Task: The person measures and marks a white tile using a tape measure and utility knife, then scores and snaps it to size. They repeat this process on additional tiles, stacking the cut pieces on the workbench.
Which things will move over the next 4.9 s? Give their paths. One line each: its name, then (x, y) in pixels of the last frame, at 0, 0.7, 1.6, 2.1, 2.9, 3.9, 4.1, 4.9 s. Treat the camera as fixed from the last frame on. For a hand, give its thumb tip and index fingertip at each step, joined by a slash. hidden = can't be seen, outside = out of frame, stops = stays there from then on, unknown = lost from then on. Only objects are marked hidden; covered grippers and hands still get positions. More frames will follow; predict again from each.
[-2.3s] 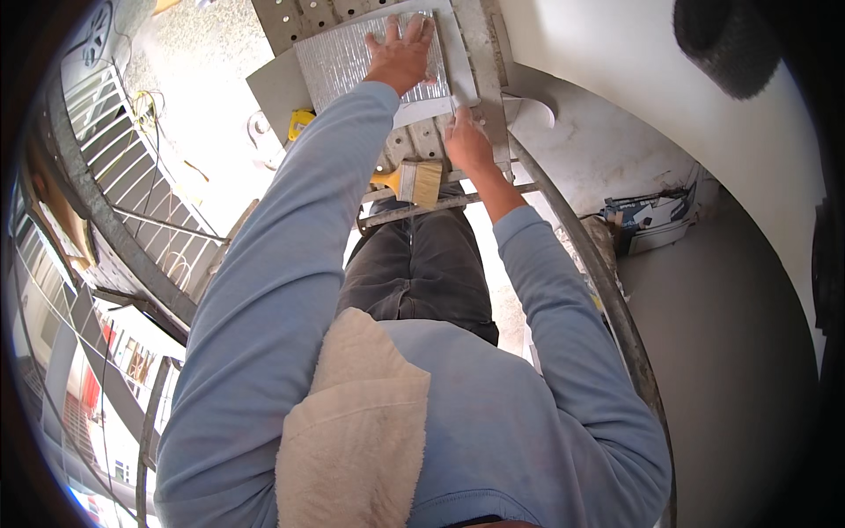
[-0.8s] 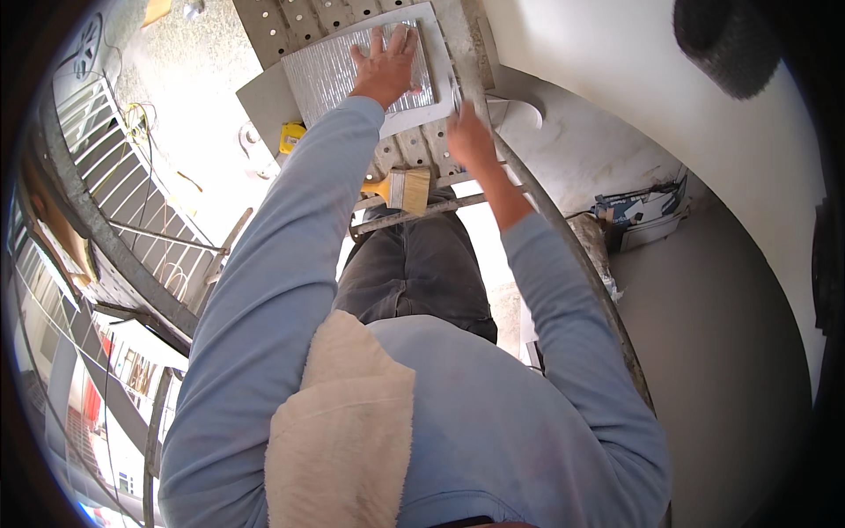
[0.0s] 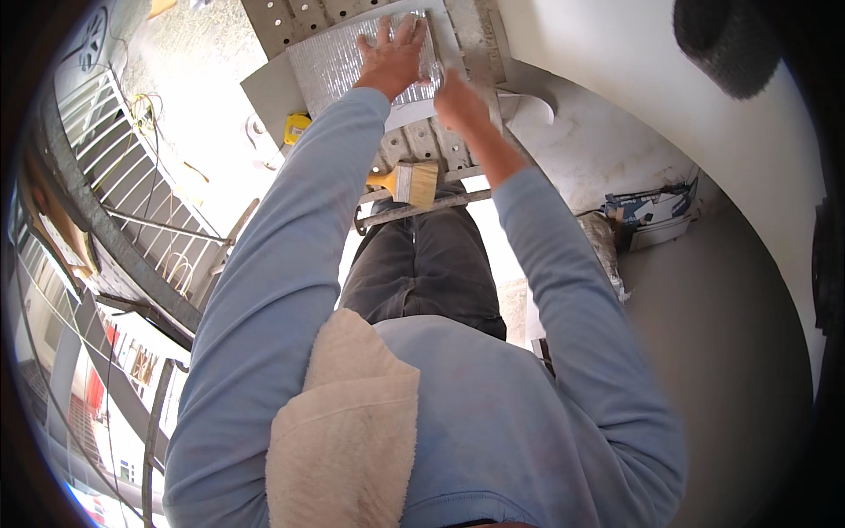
silver foil-faced foam panel: (362, 66) (369, 64) (376, 88) outside (344, 52) (386, 49) (400, 34) (429, 25)
blue utility knife: (440, 74) (440, 75) (515, 15) (484, 109) (456, 122) (476, 125) (475, 106) (508, 120)
left hand: (423, 78)/(424, 22) (416, 83)/(401, 12) (401, 55)/(381, 29) (266, 20)/(281, 10) (276, 50)/(279, 35) (348, 90)/(335, 82) (380, 85)/(381, 73) outside
right hand: (440, 89)/(452, 79) (447, 86)/(454, 80) (506, 15)/(514, 17) (485, 75)/(475, 72) (441, 102)/(447, 98) (458, 113)/(467, 108) (452, 87)/(485, 82) (491, 103)/(503, 100)

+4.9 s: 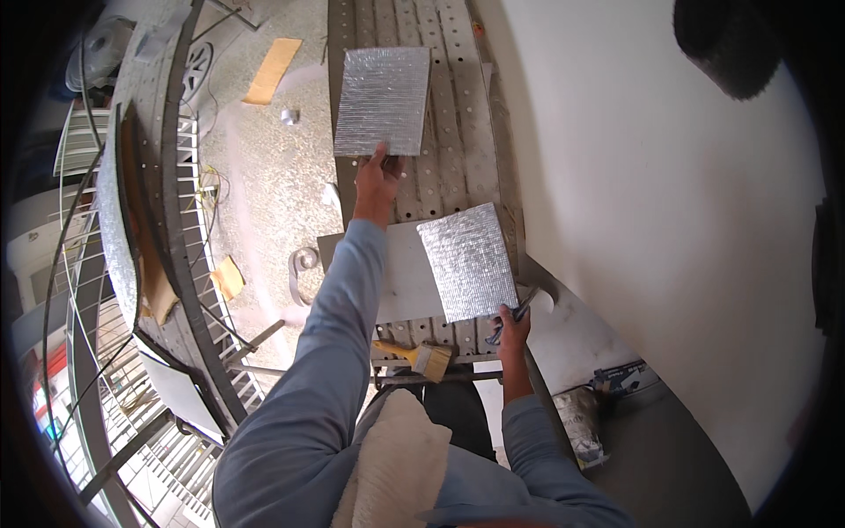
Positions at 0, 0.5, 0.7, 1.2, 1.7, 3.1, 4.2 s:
silver foil-faced foam panel: (469, 261) (413, 210) stops
silver foil-faced foam panel: (383, 102) (400, 154) (408, 193) (419, 238) (425, 277) stops
blue utility knife: (511, 319) (502, 255) (529, 236) (516, 242) (490, 315) (472, 245) (475, 302)
left hand: (380, 145)/(380, 142) (365, 204)/(358, 186) (364, 227)/(360, 210) (399, 289)/(396, 268) (382, 281)/(376, 266) (461, 283)/(469, 236) (465, 285)/(468, 234)
right hand: (501, 305)/(510, 303) (491, 239)/(496, 234) (518, 224)/(524, 212) (499, 232)/(505, 218) (480, 298)/(482, 300) (469, 253)/(479, 246) (470, 306)/(480, 293)

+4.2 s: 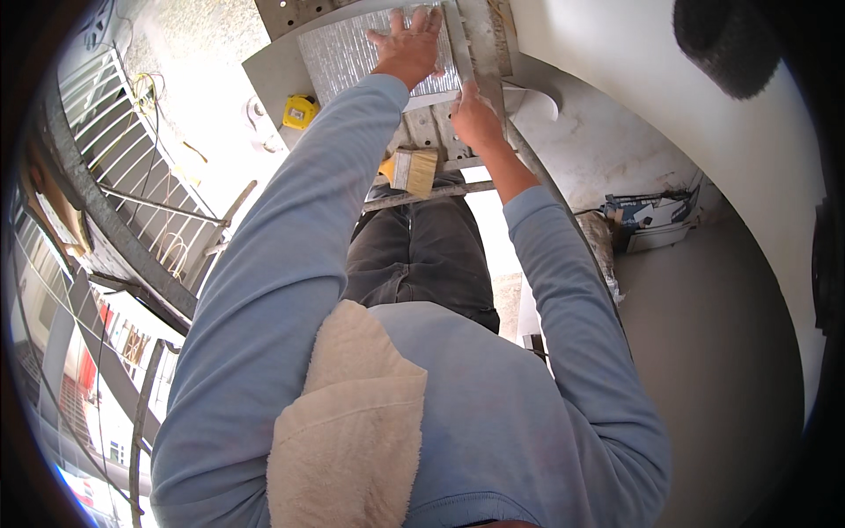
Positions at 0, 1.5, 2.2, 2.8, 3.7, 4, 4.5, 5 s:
blue utility knife: (461, 95) (478, 130) (453, 52) (479, 58) (556, 20) (523, 71) (473, 75) (427, 9)
left hand: (443, 72)/(438, 12) (441, 70)/(438, 10) (438, 70)/(437, 12) (411, 66)/(402, 5) (338, 17)/(331, 12) (334, 33)/(326, 31) (423, 45)/outside (418, 46)/outside
right hand: (455, 100)/(467, 85) (470, 137)/(481, 124) (451, 62)/(462, 52) (458, 57)/(481, 55) (541, 20)/(560, 12) (506, 52)/(511, 59) (465, 77)/(475, 74) (427, 24)/(437, 14)

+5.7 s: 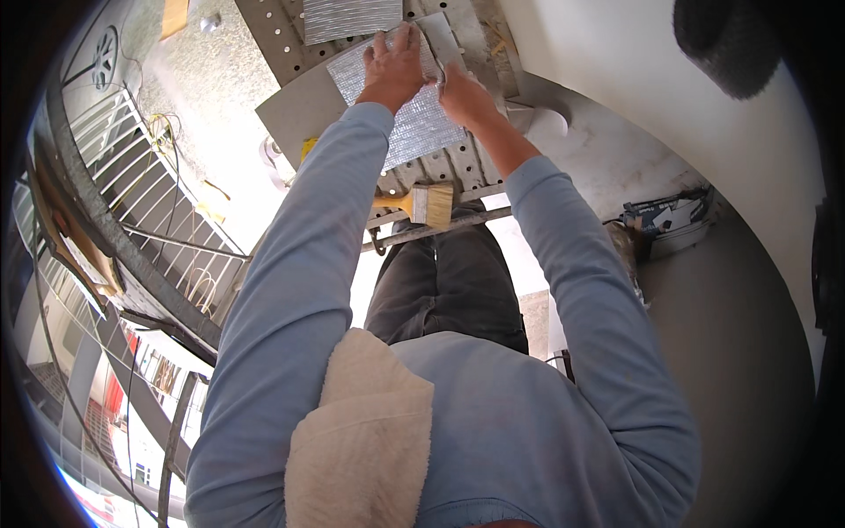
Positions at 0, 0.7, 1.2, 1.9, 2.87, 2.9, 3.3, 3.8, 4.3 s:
silver foil-faced foam panel: (397, 100) (397, 100) (396, 97) (397, 99) (396, 102) (396, 104) (395, 93) (393, 79) (394, 81)
blue utility knife: (440, 71) (426, 34) (457, 99) (430, 40) (482, 91) (493, 105) (510, 151) (459, 106) (460, 108)
thin gray foam strip: hidden hidden hidden hidden (450, 58) (451, 58) (461, 61) (474, 65) (474, 65)
left hand: (429, 78)/(414, 27) (431, 80)/(417, 28) (432, 77)/(417, 26) (428, 79)/(416, 29) (431, 83)/(415, 32) (431, 83)/(416, 32) (445, 109)/(433, 60) (452, 121)/(438, 74) (451, 121)/(438, 75)
right hand: (446, 86)/(451, 73) (431, 47)/(440, 38) (465, 115)/(467, 106) (431, 59)/(441, 47) (480, 90)/(488, 84) (482, 89)/(490, 82) (503, 150)/(509, 150) (455, 115)/(464, 107) (455, 119)/(465, 111)

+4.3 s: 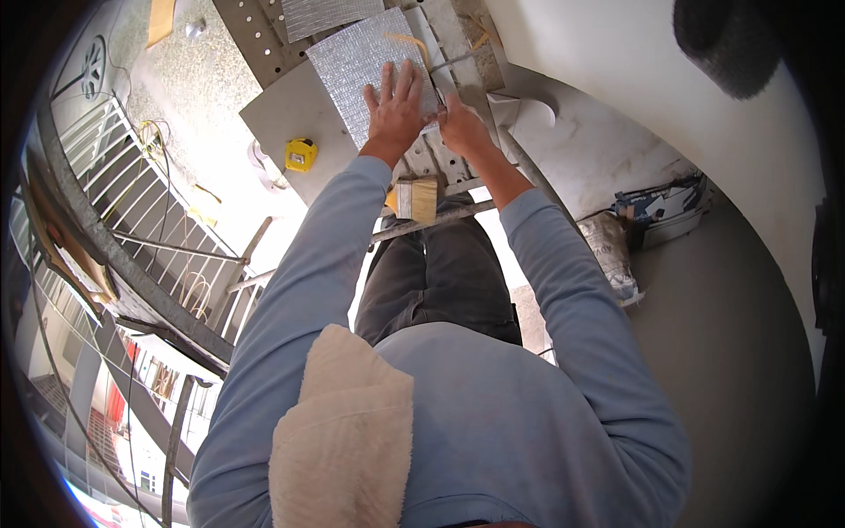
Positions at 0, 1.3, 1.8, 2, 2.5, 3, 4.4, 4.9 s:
silver foil-faced foam panel: (375, 78) (378, 79) (374, 79) (373, 79) (370, 80) (379, 81) (288, 139) (357, 149)
blue utility knife: (442, 102) (466, 129) (498, 101) (447, 107) (438, 104) (457, 87) (635, 169) (550, 160)
right hand: (438, 113)/(448, 105) (461, 140)/(470, 137) (496, 97)/(503, 95) (445, 120)/(453, 115) (440, 126)/(448, 118) (448, 92)/(457, 89) (610, 163)/(611, 146) (523, 150)/(541, 137)

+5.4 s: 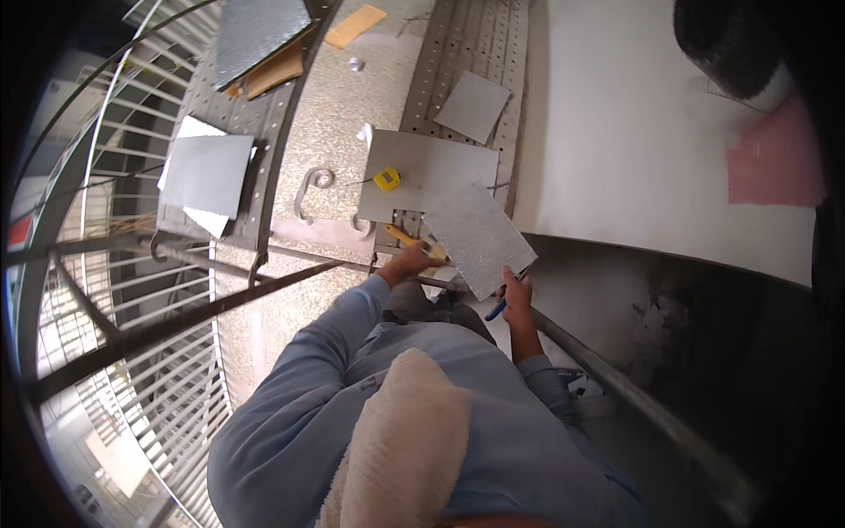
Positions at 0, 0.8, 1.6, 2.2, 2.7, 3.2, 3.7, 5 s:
silver foil-faced foam panel: (479, 240) (441, 186) (440, 188) (427, 199) stops
blue utility knife: (507, 296) (498, 223) (475, 217) (488, 217) (480, 213) (478, 198) (473, 198) (441, 197)
yellow tape measure: (387, 178) (371, 189) (419, 172) (384, 178) (396, 153) (397, 155) (397, 156) (407, 161)
left hand: (444, 265)/(431, 252) (382, 198)/(367, 192) (431, 179)/(426, 149) (393, 185)/(388, 174) (402, 158)/(399, 157) (407, 160)/(399, 158) (411, 162)/(396, 157) (422, 168)/(402, 154)
right hand: (505, 267)/(509, 266) (480, 213)/(486, 214) (473, 191)/(472, 196) (480, 198)/(483, 207) (477, 193)/(478, 198) (469, 190)/(477, 197) (465, 191)/(477, 195) (438, 187)/(440, 192)

